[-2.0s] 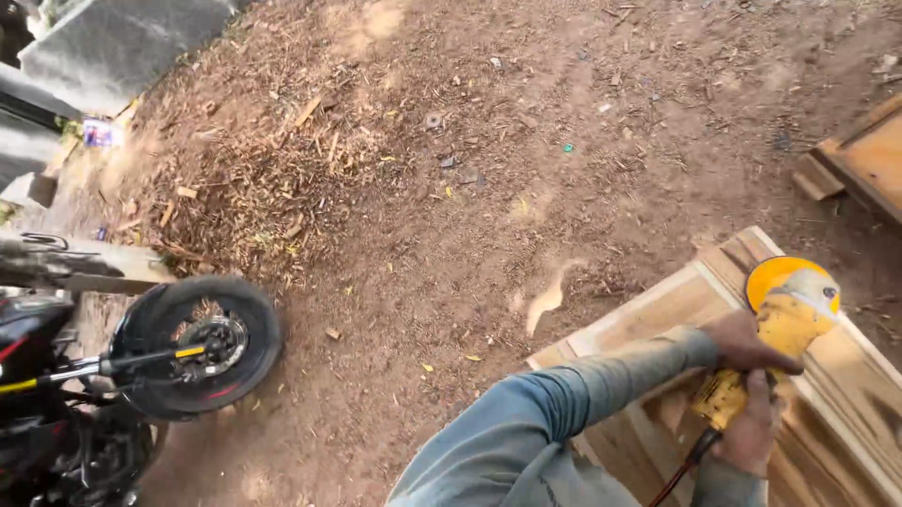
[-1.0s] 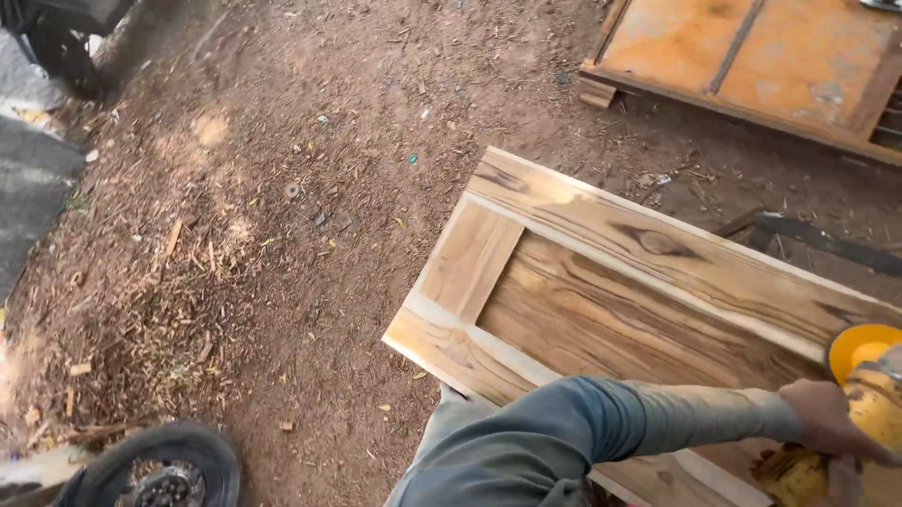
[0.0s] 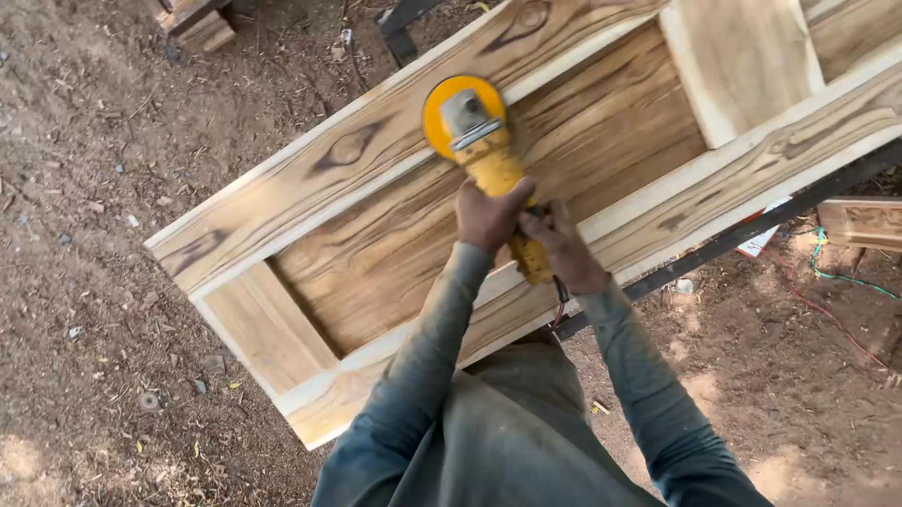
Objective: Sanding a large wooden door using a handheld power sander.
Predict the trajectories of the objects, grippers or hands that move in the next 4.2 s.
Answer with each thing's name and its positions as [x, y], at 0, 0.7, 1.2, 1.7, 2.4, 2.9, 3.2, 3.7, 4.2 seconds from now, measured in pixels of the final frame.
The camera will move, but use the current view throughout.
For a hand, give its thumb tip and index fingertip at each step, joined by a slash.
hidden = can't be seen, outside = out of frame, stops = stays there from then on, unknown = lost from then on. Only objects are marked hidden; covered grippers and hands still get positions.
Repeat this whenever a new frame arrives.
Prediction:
yellow handheld power sander: [492, 168] [566, 113] [395, 243] [679, 54] [498, 144] [614, 41] [447, 140] [215, 327] [410, 215]
left hand: [526, 180]/[517, 181] [604, 142]/[574, 153] [434, 247]/[428, 244] [703, 86]/[664, 99] [528, 156]/[518, 155] [647, 53]/[611, 70] [485, 150]/[477, 158] [247, 317]/[251, 309] [437, 224]/[436, 227]
right hand: [527, 216]/[529, 210] [593, 169]/[575, 172] [437, 285]/[450, 270] [699, 111]/[677, 112] [533, 193]/[531, 185] [645, 84]/[630, 99] [479, 180]/[477, 183] [264, 352]/[292, 310] [451, 262]/[453, 247]

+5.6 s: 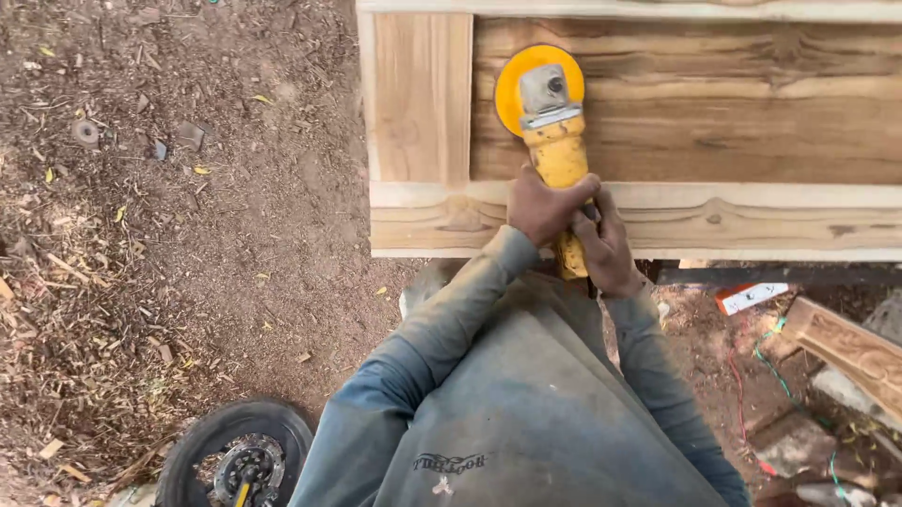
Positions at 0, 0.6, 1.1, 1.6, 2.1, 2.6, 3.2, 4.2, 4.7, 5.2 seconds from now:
yellow handheld power sander: [557, 154] [618, 154] [657, 154] [571, 146] [805, 156] [821, 173] [877, 179] [822, 185] [825, 190] [673, 200]
left hand: [593, 178]/[580, 173] [652, 175]/[639, 175] [682, 191]/[640, 180] [612, 172]/[603, 172] [839, 188]/[806, 180] [846, 210]/[797, 202] [901, 212]/[862, 202] [848, 221]/[817, 212] [834, 228]/[777, 216] [711, 226]/[691, 224]
right hand: [576, 209]/[576, 184] [638, 210]/[633, 209] [659, 211]/[641, 202] [581, 205]/[586, 198] [802, 213]/[781, 210] [813, 227]/[787, 215] [861, 231]/[836, 226] [810, 239]/[791, 233] [828, 245]/[797, 240] [676, 251]/[667, 244]

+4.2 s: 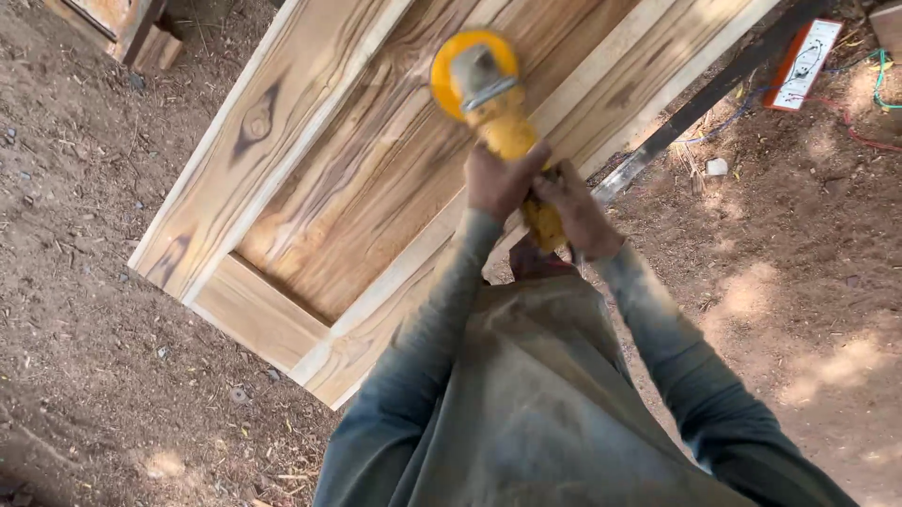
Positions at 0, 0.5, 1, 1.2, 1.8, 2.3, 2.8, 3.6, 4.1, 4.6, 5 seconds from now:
yellow handheld power sander: [505, 131] [519, 124] [421, 242] [478, 174] [364, 287] [378, 294] [451, 222] [402, 273] [566, 117] [470, 201] [555, 117]
left hand: [544, 141]/[532, 145] [560, 140]/[534, 154] [458, 238]/[455, 240] [515, 183]/[496, 176] [396, 293]/[398, 286] [393, 307]/[397, 298] [486, 244]/[477, 235] [431, 272]/[429, 269] [600, 133]/[570, 136] [521, 202]/[513, 202] [591, 132]/[572, 137]
right hand: [539, 176]/[537, 171] [555, 169]/[540, 178] [466, 266]/[470, 255] [514, 221]/[508, 218] [406, 309]/[408, 306] [422, 318]/[428, 312] [480, 264]/[473, 257] [448, 329]/[443, 272] [570, 213]/[570, 174] [514, 260]/[520, 214] [566, 198]/[584, 164]

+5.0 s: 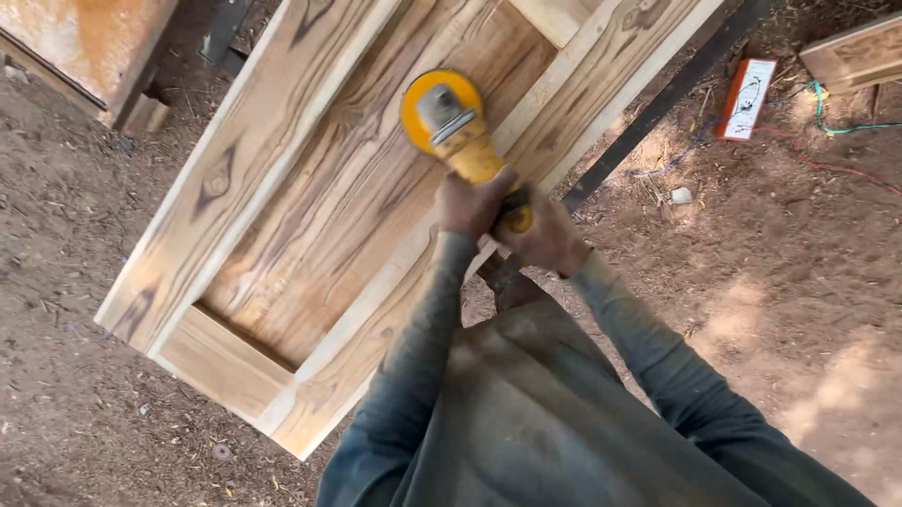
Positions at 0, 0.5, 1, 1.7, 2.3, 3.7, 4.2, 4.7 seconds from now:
yellow handheld power sander: [472, 156] [419, 210] [518, 112] [479, 132] [407, 203] [330, 241] [418, 155] [282, 303]
left hand: [504, 167]/[493, 172] [464, 213]/[455, 215] [544, 137]/[511, 142] [509, 162]/[486, 159] [441, 223]/[426, 220] [361, 239]/[368, 244] [451, 165]/[444, 174] [309, 294]/[317, 292]
right hand: [488, 228]/[504, 196] [454, 263]/[465, 230] [506, 190]/[519, 175] [470, 214]/[491, 195] [409, 268]/[437, 237] [377, 293]/[392, 258] [434, 226]/[445, 207] [327, 347]/[333, 307]

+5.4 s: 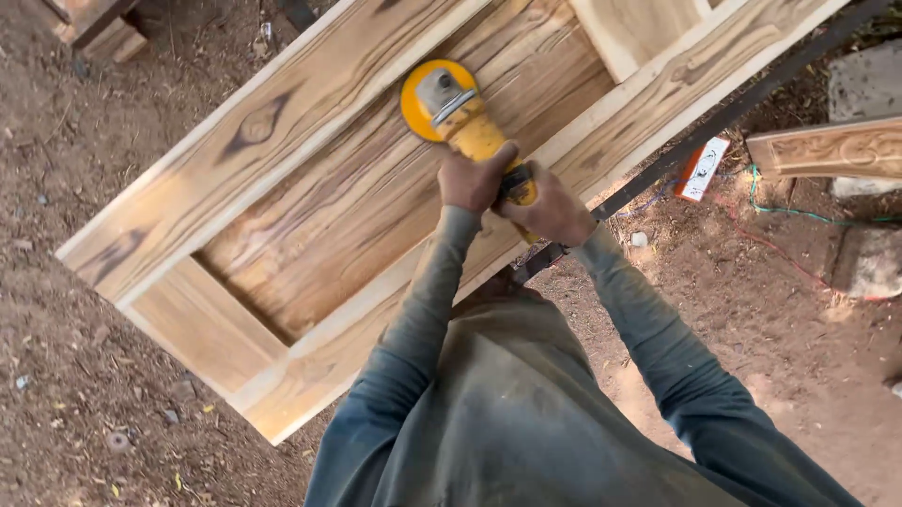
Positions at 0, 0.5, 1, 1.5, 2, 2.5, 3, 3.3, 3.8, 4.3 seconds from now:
yellow handheld power sander: [474, 137] [561, 71] [569, 114] [527, 146] [450, 203] [484, 201] [406, 272] [342, 314] [407, 271] [332, 308]
left hand: [506, 142]/[493, 150] [593, 96]/[562, 106] [593, 144]/[562, 139] [546, 179]/[524, 168] [479, 234]/[456, 226] [514, 217]/[492, 215] [443, 278]/[431, 282] [376, 311]/[371, 311] [432, 276]/[413, 282] [362, 303]/[360, 307]
right hand: [493, 211]/[507, 185] [549, 146]/[560, 139] [539, 177]/[555, 174] [489, 206]/[509, 202] [431, 277]/[444, 254] [487, 268]/[493, 245] [437, 318]/[443, 290] [390, 352]/[380, 304] [443, 324]/[439, 289] [385, 345]/[371, 306]

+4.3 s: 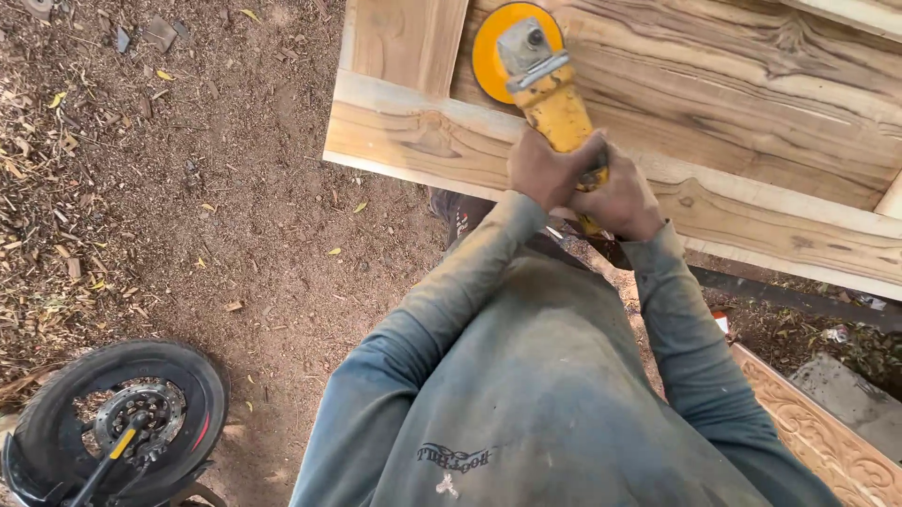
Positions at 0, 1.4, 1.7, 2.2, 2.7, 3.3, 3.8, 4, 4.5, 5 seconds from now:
yellow handheld power sander: [557, 114] [607, 89] [585, 119] [627, 103] [620, 74] [848, 199] [812, 177] [766, 139] [500, 3] [423, 57]
left hand: [606, 140]/[563, 143] [654, 130]/[622, 129] [630, 144]/[610, 144] [655, 154]/[602, 135] [652, 109]/[619, 112] [788, 277]/[786, 220] [683, 265]/[756, 192] [646, 256]/[735, 196] [545, 2]/[535, 14] [467, 66]/[468, 78]
right hand: [561, 195]/[581, 153] [584, 170]/[611, 140] [558, 194]/[613, 156] [583, 173]/[615, 155] [577, 148]/[617, 121] [763, 238]/[771, 225] [728, 232]/[727, 200] [700, 212]/[702, 171] [493, 105]/[520, 62] [430, 145]/[461, 85]

